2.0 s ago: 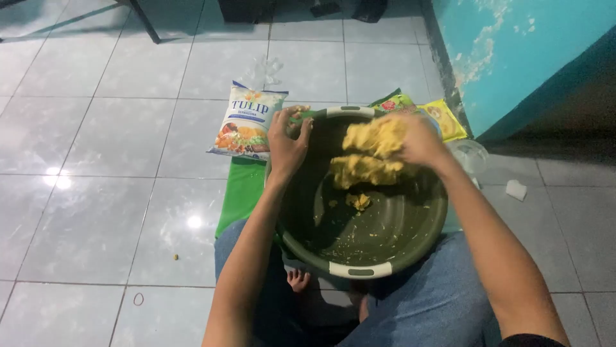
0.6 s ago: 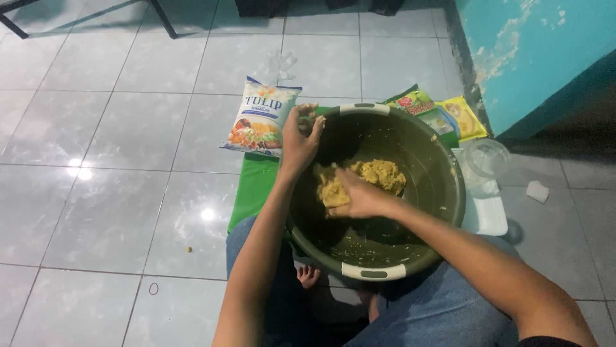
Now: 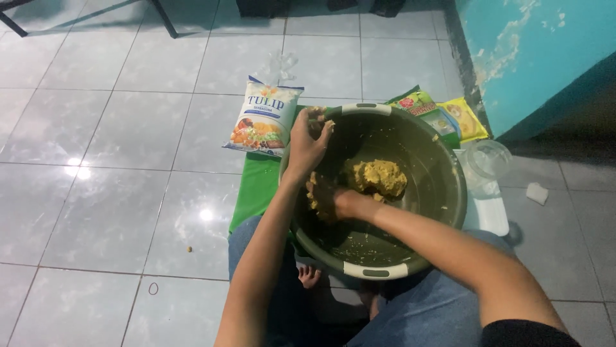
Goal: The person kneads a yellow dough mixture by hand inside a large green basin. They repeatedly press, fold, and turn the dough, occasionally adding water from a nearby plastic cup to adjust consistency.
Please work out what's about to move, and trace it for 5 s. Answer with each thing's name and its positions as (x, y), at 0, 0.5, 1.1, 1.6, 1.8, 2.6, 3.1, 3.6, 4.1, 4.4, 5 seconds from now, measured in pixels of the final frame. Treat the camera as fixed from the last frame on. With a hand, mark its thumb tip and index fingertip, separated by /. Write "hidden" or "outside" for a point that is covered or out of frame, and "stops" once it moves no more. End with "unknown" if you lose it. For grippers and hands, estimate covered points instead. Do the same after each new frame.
yellow dough lump: (321, 198) (324, 198) (326, 197) (319, 196) (322, 193) (321, 184) (328, 197) (325, 198) (329, 196) (330, 196) (334, 196)
yellow dough lump: (379, 178) (379, 178) (379, 178) (379, 178) (379, 178) (379, 178) (366, 182) (366, 163) (371, 191) (366, 185) (389, 196)
left hand: (331, 122)/(322, 112) (327, 125)/(318, 115) (325, 123)/(316, 115) (311, 114)/(310, 109) (318, 118)/(314, 112) (301, 111)/(306, 105) (348, 177)/(341, 154) (329, 207)/(331, 187) (326, 190)/(331, 167) (329, 184)/(331, 163) (342, 163)/(343, 150)
right hand: (332, 220)/(333, 201) (325, 213)/(335, 191) (322, 208)/(329, 195) (346, 221)/(325, 197) (338, 211)/(328, 185) (338, 224)/(331, 187) (373, 196)/(359, 165) (376, 174)/(375, 159) (378, 208)/(355, 170) (365, 193)/(350, 172) (392, 210)/(379, 177)

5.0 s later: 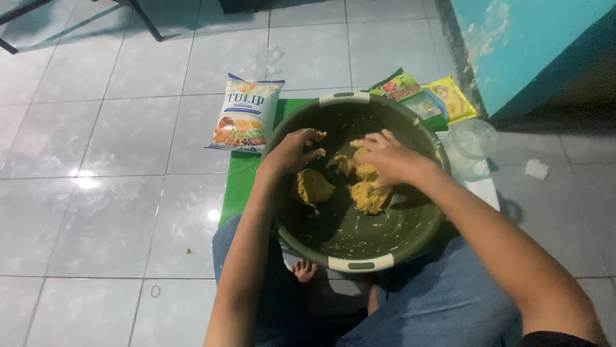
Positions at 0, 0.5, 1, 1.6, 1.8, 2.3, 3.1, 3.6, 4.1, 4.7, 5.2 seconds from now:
yellow dough lump: (368, 183) (364, 185) (351, 161) (368, 179) (367, 182) (377, 162) (377, 177) (378, 170) (369, 185) (372, 180) (369, 189)
left hand: (321, 154)/(323, 139) (320, 157)/(324, 142) (308, 118)/(307, 106) (317, 127)/(309, 112) (316, 128)/(309, 115) (317, 126)/(311, 112) (315, 125)/(309, 112) (311, 121)/(303, 108) (315, 127)/(308, 115) stops
right hand: (375, 198)/(361, 165) (345, 167)/(339, 152) (338, 161)/(345, 143) (360, 183)/(365, 147) (359, 178)/(362, 155) (382, 153)/(381, 133) (384, 131)/(386, 125) (343, 217)/(318, 197) (360, 177)/(354, 157) (374, 186)/(378, 165) (380, 201)/(357, 167)

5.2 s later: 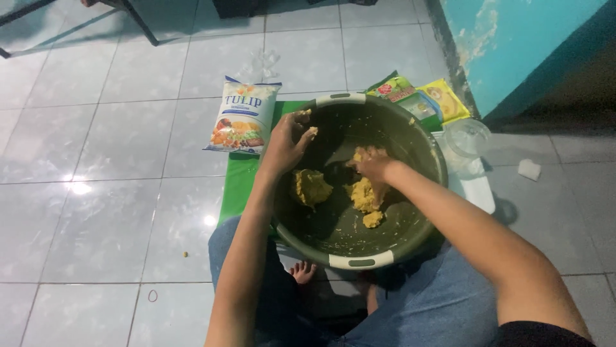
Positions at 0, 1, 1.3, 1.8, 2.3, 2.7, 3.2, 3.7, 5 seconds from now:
yellow dough lump: (366, 188) (368, 199) (363, 200) (371, 131) (362, 179) (367, 121) (382, 129) (367, 172) (364, 177)
left hand: (314, 130)/(307, 118) (316, 128)/(309, 118) (318, 130)/(310, 120) (316, 127)/(310, 116) (317, 131)/(310, 117) (314, 127)/(310, 116) (311, 122)/(307, 113) (317, 127)/(314, 117) (324, 147)/(322, 138)
right hand: (377, 199)/(353, 166) (373, 211)/(358, 168) (360, 213)/(344, 179) (371, 165)/(362, 133) (360, 201)/(356, 174) (362, 146)/(370, 104) (376, 158)/(368, 127) (372, 199)/(356, 175) (373, 204)/(355, 170)

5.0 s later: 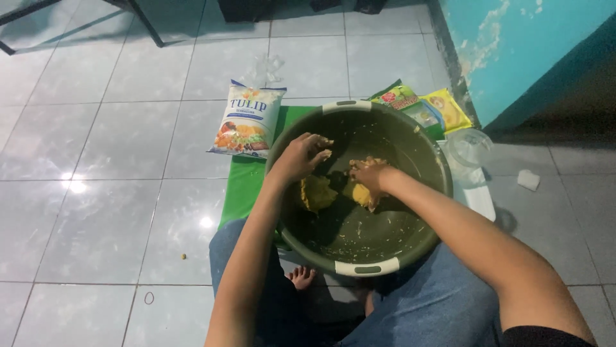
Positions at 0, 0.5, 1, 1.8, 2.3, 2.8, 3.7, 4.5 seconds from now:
left hand: (328, 154)/(326, 145) (327, 164)/(326, 153) (315, 190)/(324, 175) (314, 183)/(317, 167) (319, 185)/(322, 165) (325, 177)/(328, 164) (316, 184)/(320, 170) (314, 188)/(319, 167)
right hand: (373, 211)/(356, 178) (378, 208)/(354, 168) (375, 207)/(348, 176) (369, 199)/(351, 176) (369, 200)/(357, 176) (399, 157)/(399, 146) (465, 160)/(462, 148) (467, 161)/(463, 163)

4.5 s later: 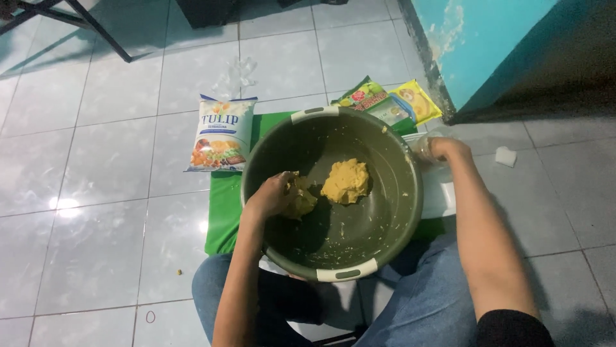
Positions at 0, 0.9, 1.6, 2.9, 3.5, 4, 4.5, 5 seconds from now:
small white lump: hidden hidden hidden (318, 114) (336, 76) (376, 60) (357, 77) (336, 130)
right hand: (435, 153)/(433, 155) (436, 147)/(436, 157) (435, 151)/(439, 163) (327, 114)/(326, 111) (345, 87)/(348, 87) (368, 59)/(377, 57) (359, 79)/(354, 72) (338, 130)/(339, 132)

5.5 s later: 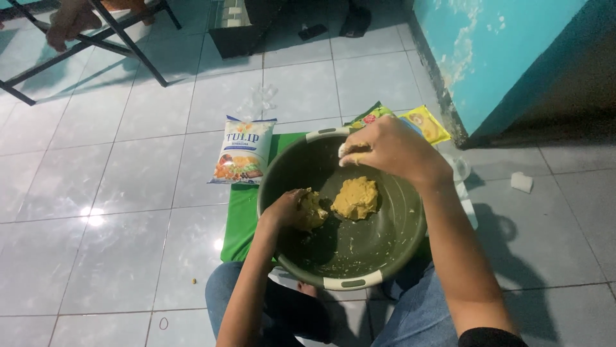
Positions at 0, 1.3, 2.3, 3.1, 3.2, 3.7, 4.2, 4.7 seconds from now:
yellow dough lump: (355, 199) (350, 206) (349, 202) (356, 198) (356, 198) (352, 200) (349, 182) (334, 202)
right hand: (342, 154)/(342, 152) (358, 221)/(340, 199) (347, 218)/(340, 199) (351, 216)/(344, 200) (349, 214)/(343, 200) (350, 211)/(344, 203) (345, 185)/(352, 169) (353, 168)/(373, 153)

